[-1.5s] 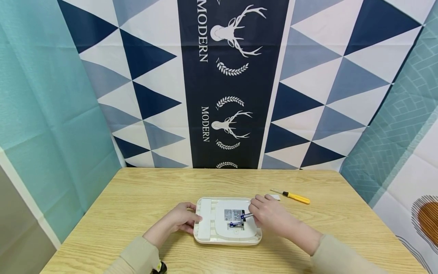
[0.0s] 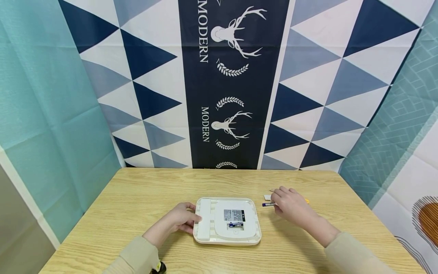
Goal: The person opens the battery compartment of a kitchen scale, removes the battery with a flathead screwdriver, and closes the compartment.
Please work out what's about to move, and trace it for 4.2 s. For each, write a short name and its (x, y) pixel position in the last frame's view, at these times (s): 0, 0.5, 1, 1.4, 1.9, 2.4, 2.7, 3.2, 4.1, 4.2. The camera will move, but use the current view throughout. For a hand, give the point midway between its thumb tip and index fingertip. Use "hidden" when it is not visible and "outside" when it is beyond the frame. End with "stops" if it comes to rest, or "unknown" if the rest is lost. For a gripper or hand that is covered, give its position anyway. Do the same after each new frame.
right hand: (284, 203) (288, 205) (286, 207) (284, 207) (285, 206) (281, 205) (276, 205) (269, 206) (252, 217) (251, 219)

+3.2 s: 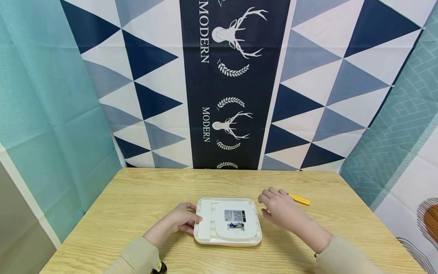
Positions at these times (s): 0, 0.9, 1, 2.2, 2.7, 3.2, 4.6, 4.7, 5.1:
small blue and silver battery: (236, 225) (236, 225) (236, 225) (235, 225) (238, 222) (249, 217) (274, 212) stops
right hand: (269, 206) (253, 218) (251, 220) (247, 223) (249, 219) (261, 215) (288, 211) stops

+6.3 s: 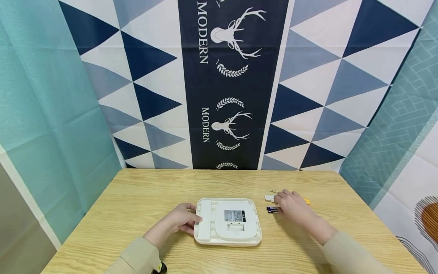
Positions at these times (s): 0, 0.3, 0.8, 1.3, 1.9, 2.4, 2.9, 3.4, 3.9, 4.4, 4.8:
white plastic battery cover: (270, 198) (270, 198) (270, 198) (269, 198) (268, 197) hidden hidden hidden hidden hidden (236, 221)
right hand: (287, 205) (284, 201) (281, 201) (280, 201) (280, 198) (281, 196) (277, 194) (268, 198) (261, 205) (252, 214) (247, 220)

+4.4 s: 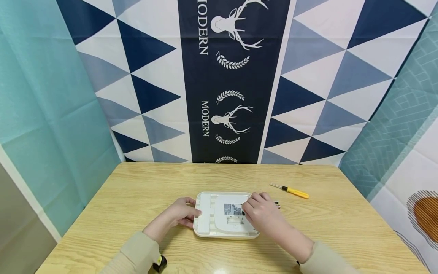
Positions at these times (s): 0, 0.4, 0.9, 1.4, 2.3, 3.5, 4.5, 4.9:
right hand: (252, 208) (248, 214) (245, 219) (246, 221) (244, 225) (250, 220) (265, 213) (263, 215)

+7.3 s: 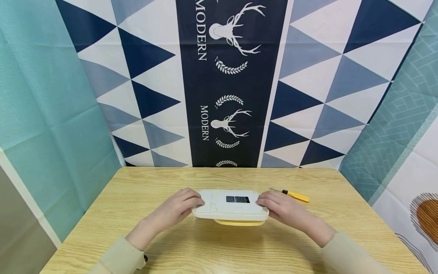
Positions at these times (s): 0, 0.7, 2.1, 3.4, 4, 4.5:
yellow and white kitchen scale: (230, 206) (229, 201) (227, 200) (228, 210) (228, 214) (227, 215)
left hand: (205, 206) (201, 198) (200, 189) (204, 200) (206, 203) (206, 206)
right hand: (267, 208) (271, 201) (268, 195) (263, 203) (265, 207) (262, 209)

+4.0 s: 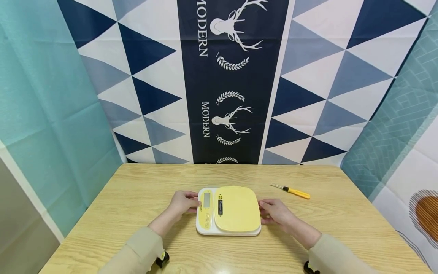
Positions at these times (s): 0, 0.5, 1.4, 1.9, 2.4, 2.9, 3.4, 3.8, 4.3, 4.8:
yellow and white kitchen scale: (229, 211) (228, 212) (228, 213) (228, 213) (228, 212) (228, 213) (228, 209) (229, 205) (230, 201) (229, 200)
right hand: (266, 204) (263, 206) (265, 209) (268, 219) (267, 226) (265, 225) (267, 219) (269, 210) (270, 202) (268, 198)

